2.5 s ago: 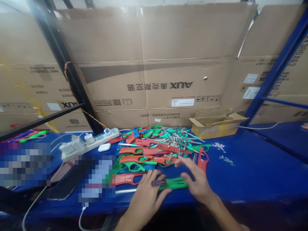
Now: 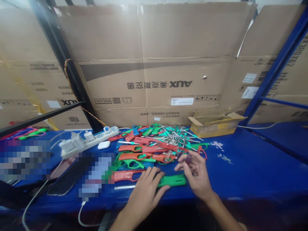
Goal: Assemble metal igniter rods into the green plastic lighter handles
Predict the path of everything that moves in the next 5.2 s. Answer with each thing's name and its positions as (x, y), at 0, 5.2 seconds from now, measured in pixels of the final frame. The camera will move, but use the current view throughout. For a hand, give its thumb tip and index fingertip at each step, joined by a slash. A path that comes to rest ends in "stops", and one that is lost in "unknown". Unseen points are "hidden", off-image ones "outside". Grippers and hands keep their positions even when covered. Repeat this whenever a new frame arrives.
left hand: (167, 186)/(166, 175) (161, 185)/(163, 179)
right hand: (185, 165)/(188, 152) (188, 166)/(185, 158)

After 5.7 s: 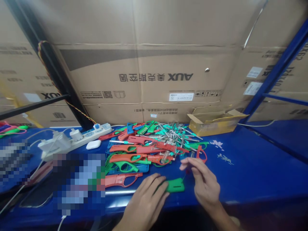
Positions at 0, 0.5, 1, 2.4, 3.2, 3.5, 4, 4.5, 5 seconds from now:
green lighter with metal nozzle: (169, 186) (169, 186) (169, 186) (169, 186) (169, 186) (169, 186) (169, 186) (166, 185) (160, 187)
left hand: (165, 193)/(170, 183) (167, 194)/(170, 183) (168, 194)/(170, 183) (167, 193)/(170, 183) (167, 193)/(169, 182) (167, 193)/(170, 182) (166, 193)/(170, 181) (163, 199)/(169, 196) (166, 214)/(168, 216)
right hand: (192, 168)/(187, 161) (188, 170)/(187, 165) (189, 170)/(186, 164) (186, 169)/(184, 163) (189, 172)/(179, 168) (188, 178)/(187, 174) (181, 179)/(177, 175) (185, 178)/(174, 175) (161, 195)/(153, 183)

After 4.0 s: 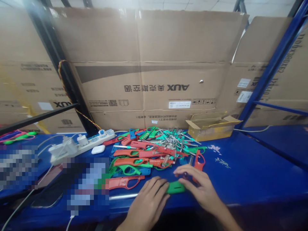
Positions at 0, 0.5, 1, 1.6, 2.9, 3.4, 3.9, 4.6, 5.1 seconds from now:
green lighter with metal nozzle: (170, 188) (167, 187) (162, 189) (168, 177) (186, 161) (201, 140) (210, 127) hidden hidden
left hand: (167, 194)/(171, 184) (165, 199)/(170, 197) (167, 214)/(169, 216) (169, 208)/(170, 208) (169, 207)/(170, 208) (169, 208)/(171, 208) (170, 208)/(170, 209) stops
right hand: (181, 179)/(177, 176) (184, 181)/(174, 178) (162, 197)/(155, 185) (167, 182)/(163, 175) (188, 161)/(185, 159) unknown

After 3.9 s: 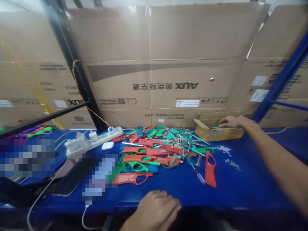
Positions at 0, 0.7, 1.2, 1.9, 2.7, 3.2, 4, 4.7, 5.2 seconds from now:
green lighter handle shell: hidden hidden (160, 128) (163, 126) (179, 173) (174, 180) stops
left hand: (179, 207)/(178, 208) (179, 207)/(177, 209) (178, 206)/(177, 208) (178, 208)/(178, 208) (153, 138)/(151, 136) (153, 137)/(151, 133) (146, 139)/(145, 138) (159, 146)/(159, 146) (158, 144)/(160, 146)
right hand: (219, 107)/(220, 107) (156, 139)/(155, 135) (162, 126)/(162, 122) (166, 119)/(162, 120) (191, 163)/(190, 163) (183, 176)/(182, 170) (178, 185)/(177, 178) (189, 136)/(190, 136) (191, 129)/(193, 125)

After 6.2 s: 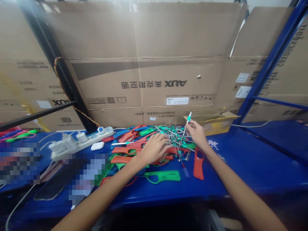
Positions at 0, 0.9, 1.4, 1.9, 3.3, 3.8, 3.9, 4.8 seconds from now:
metal igniter rod with teal collar: (186, 126) (195, 120) (187, 112) (183, 123) stops
left hand: (170, 145)/(169, 143) (184, 135)/(182, 138) (170, 125)/(171, 127) (161, 135)/(163, 135) (165, 137)/(167, 135) stops
right hand: (185, 123)/(185, 123) (193, 118)/(196, 115) (182, 112)/(187, 110) (176, 122)/(179, 123) (176, 123)/(176, 125) (170, 129)/(170, 129) stops

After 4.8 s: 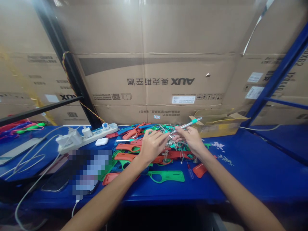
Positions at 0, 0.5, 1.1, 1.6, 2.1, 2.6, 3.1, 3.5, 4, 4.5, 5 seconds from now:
green lighter handle shell: (167, 176) (167, 176) (167, 176) (167, 176) (167, 176) (167, 176) (167, 176) (167, 176) (169, 176) (174, 181) (172, 183)
metal igniter rod with teal collar: (188, 124) (188, 126) (186, 125) (185, 125) (185, 125) (187, 126) (175, 125) (167, 138) (155, 159) (148, 179) (146, 184)
left hand: (168, 136)/(170, 135) (167, 136)/(169, 135) (171, 136)/(172, 142) (173, 137)/(173, 143) (174, 137)/(172, 142) (174, 138)/(173, 143) (173, 140)/(173, 143) (176, 151)/(180, 138) (165, 160)/(166, 156) (161, 181)/(163, 175) (154, 183)/(156, 180)
right hand: (175, 127)/(177, 129) (173, 129)/(175, 130) (172, 133)/(173, 133) (173, 132)/(173, 133) (173, 132)/(172, 135) (172, 134)/(172, 138) (169, 133)/(167, 139) (167, 147)/(170, 154) (183, 173)/(176, 167) (179, 190)/(174, 178) (176, 186)/(174, 182)

